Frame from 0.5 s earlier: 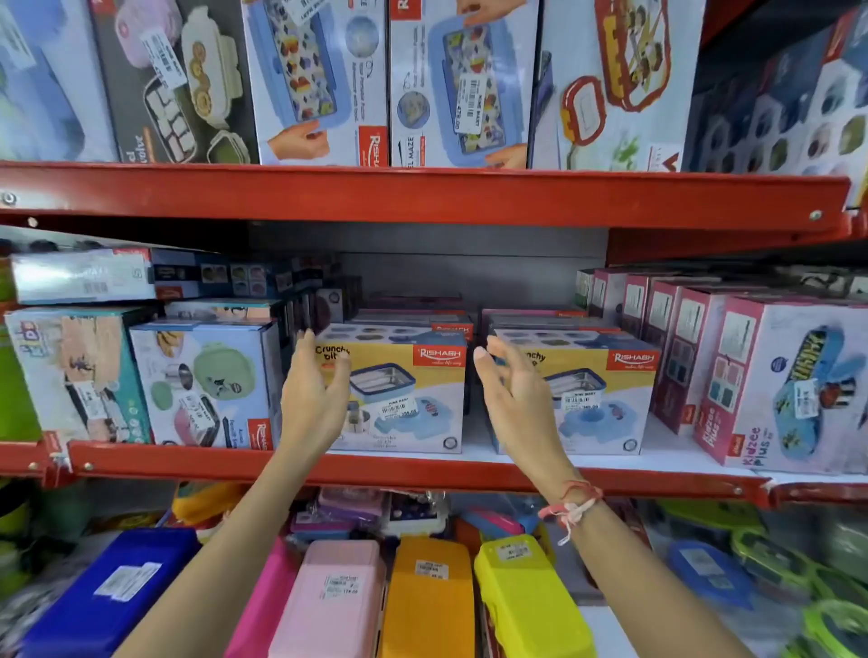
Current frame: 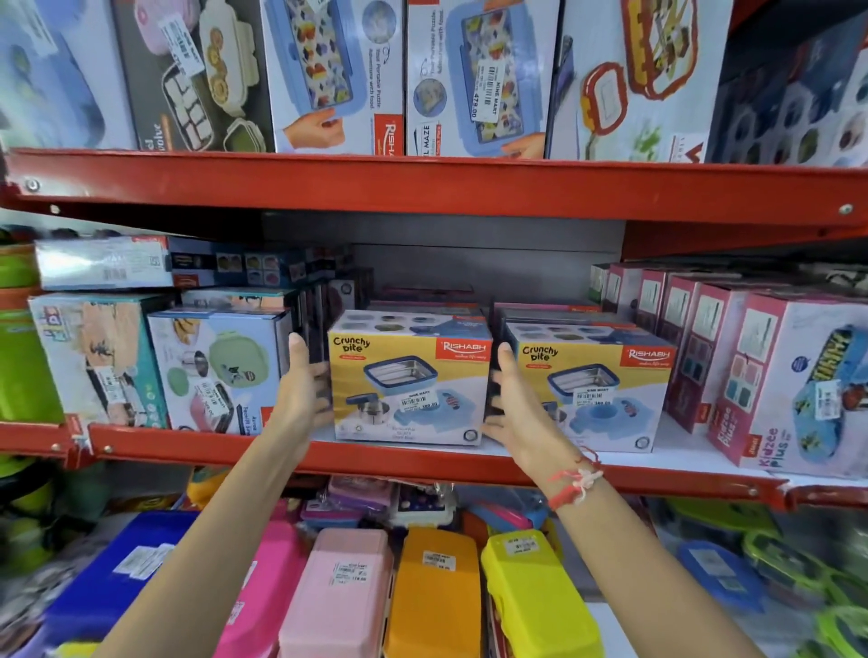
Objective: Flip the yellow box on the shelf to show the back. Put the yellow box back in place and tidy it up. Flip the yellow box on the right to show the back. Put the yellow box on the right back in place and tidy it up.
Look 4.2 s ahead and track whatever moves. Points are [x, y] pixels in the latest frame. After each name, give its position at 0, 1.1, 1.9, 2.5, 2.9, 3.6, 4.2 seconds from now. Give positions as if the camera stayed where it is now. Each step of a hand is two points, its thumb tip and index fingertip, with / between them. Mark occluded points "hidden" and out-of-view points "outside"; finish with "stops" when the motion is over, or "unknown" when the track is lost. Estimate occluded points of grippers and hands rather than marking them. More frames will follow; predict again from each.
yellow and purple Crunchy Bite box: [590, 389] [590, 389] [590, 389] [595, 386] [605, 376] [597, 377] [588, 388]
left hand: [300, 333]/[336, 359] [339, 406]/[330, 368] [370, 396]/[351, 357] [523, 366]/[538, 398] [487, 336]/[511, 378] [536, 393]/[518, 347] [530, 404]/[513, 360]
right hand: [500, 344]/[469, 369] [463, 405]/[487, 353] [483, 417]/[505, 361] [676, 373]/[677, 357] [701, 338]/[664, 362] [661, 396]/[680, 342] [644, 405]/[668, 361]

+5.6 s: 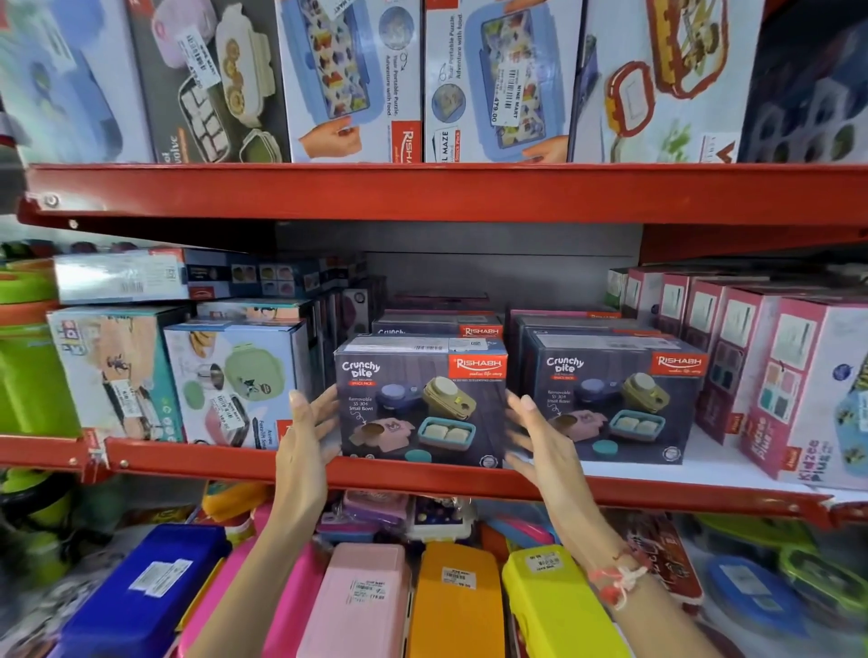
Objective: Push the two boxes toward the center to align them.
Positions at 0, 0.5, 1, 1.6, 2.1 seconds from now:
yellow and purple Crunchy Bite box: [613, 399] [613, 399] [613, 399] [618, 401] [630, 413]
left hand: [297, 393]/[343, 381] [353, 410]/[361, 395] [546, 413]/[544, 389] [557, 397]/[539, 375] [564, 416]/[547, 386]
right hand: [521, 400]/[501, 391] [557, 404]/[527, 398] [720, 399]/[691, 387] [739, 392]/[704, 370] [759, 415]/[729, 388]

